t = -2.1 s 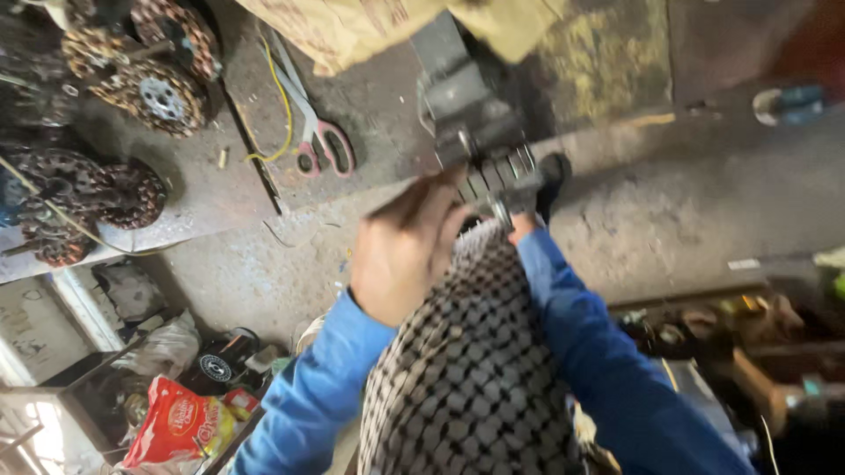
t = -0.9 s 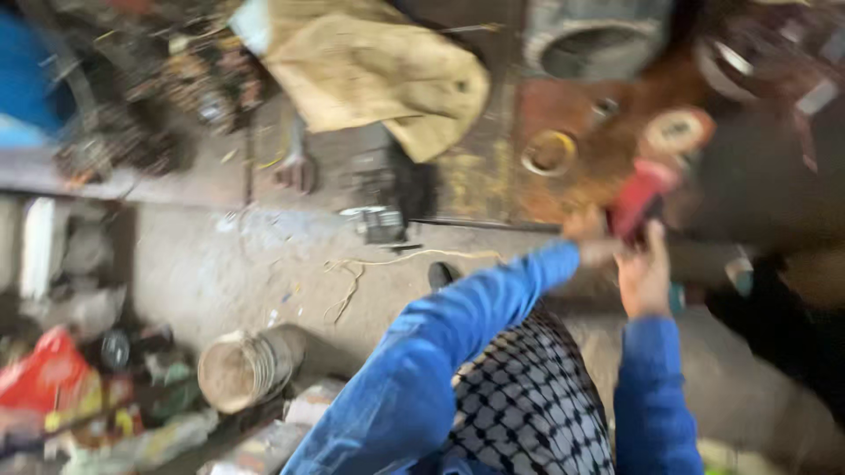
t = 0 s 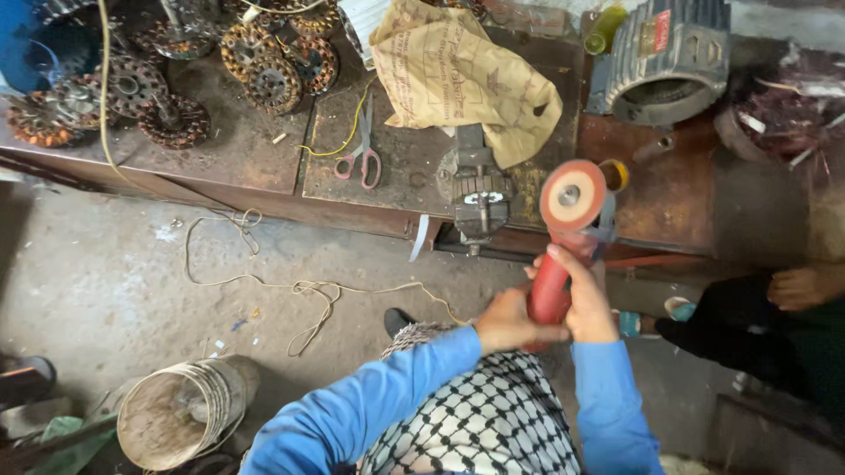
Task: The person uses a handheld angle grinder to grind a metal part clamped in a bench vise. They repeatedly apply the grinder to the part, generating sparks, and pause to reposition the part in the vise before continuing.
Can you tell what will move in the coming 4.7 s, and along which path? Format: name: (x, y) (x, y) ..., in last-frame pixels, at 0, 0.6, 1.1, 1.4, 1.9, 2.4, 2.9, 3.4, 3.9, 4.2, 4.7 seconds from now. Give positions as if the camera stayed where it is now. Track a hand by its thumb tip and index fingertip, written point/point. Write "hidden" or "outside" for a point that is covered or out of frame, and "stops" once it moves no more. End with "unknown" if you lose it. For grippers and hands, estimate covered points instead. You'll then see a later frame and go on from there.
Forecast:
red angle grinder: (565, 244) (537, 233) (531, 235) (529, 240) (532, 235) stops
left hand: (562, 333)/(547, 295) (557, 304)/(552, 285) stops
right hand: (552, 250)/(557, 238) (521, 229)/(521, 224) (514, 232)/(514, 224) (511, 238)/(512, 230) (515, 233)/(515, 223) (513, 233)/(512, 223) (515, 230)/(512, 221) (516, 232)/(516, 218) (518, 230)/(520, 223) stops

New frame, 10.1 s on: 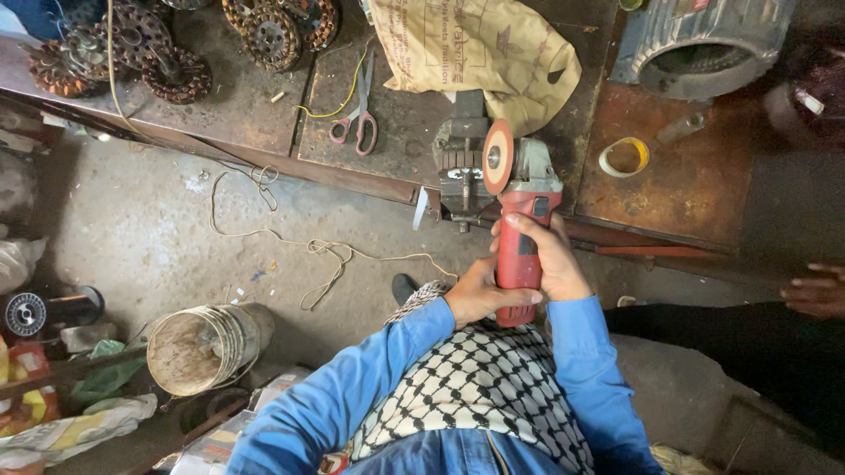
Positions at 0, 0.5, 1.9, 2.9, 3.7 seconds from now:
right hand: (512, 218)/(504, 203) (509, 216)/(506, 204) (513, 205)/(512, 193) (514, 218)/(510, 208) (512, 212)/(522, 192)

